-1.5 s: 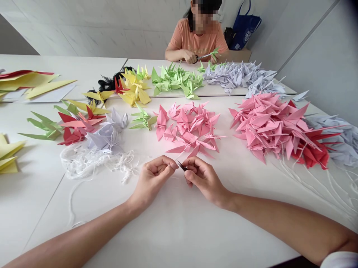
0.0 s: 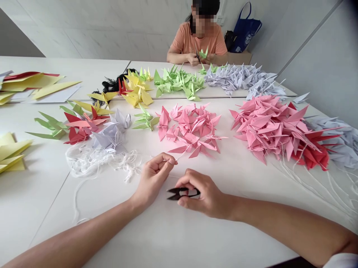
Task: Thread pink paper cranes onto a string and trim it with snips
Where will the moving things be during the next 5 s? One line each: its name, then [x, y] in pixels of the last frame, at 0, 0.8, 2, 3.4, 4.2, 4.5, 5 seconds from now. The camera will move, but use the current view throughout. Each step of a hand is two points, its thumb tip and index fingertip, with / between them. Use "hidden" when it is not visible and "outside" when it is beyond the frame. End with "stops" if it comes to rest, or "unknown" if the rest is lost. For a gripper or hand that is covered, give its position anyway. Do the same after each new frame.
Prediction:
black thread snips: [183, 194] [180, 213] stops
white string: [178, 159] [181, 169] [187, 175] [185, 177] [186, 172] [184, 174] [196, 171]
left hand: [173, 159]/[173, 166] [177, 173]/[185, 161] [183, 172]/[182, 179] [183, 174]/[182, 181] [182, 172]/[179, 177] [182, 172]/[179, 178] [185, 180]/[188, 190]
right hand: [177, 204]/[177, 193] [185, 175]/[184, 173] [189, 174]/[191, 176] [187, 178]/[186, 167] [193, 168]/[193, 172] [188, 174]/[185, 166] [204, 153]/[204, 157]

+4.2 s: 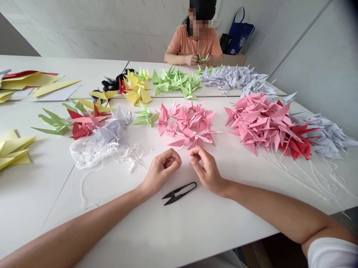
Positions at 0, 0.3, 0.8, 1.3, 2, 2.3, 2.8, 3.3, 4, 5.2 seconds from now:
white string: [184, 161] [182, 163] [193, 159] [199, 154] [186, 167] [187, 177] [187, 176] [189, 167] [184, 165] [181, 162]
left hand: [181, 161]/[177, 166] [181, 161]/[178, 166] [184, 167]/[186, 177] [187, 176]/[189, 174] [178, 157]/[174, 164] [171, 155]/[164, 139] [176, 162]/[180, 164] [172, 153]/[165, 137] [184, 162]/[179, 170] [180, 156]/[177, 164]
right hand: [190, 157]/[190, 160] [185, 162]/[183, 155] [200, 143]/[200, 147] [203, 149]/[202, 152] [194, 164]/[193, 169] [194, 175]/[190, 179] [193, 173]/[190, 177] [193, 165]/[192, 169] [187, 164]/[187, 168] [183, 162]/[186, 166]

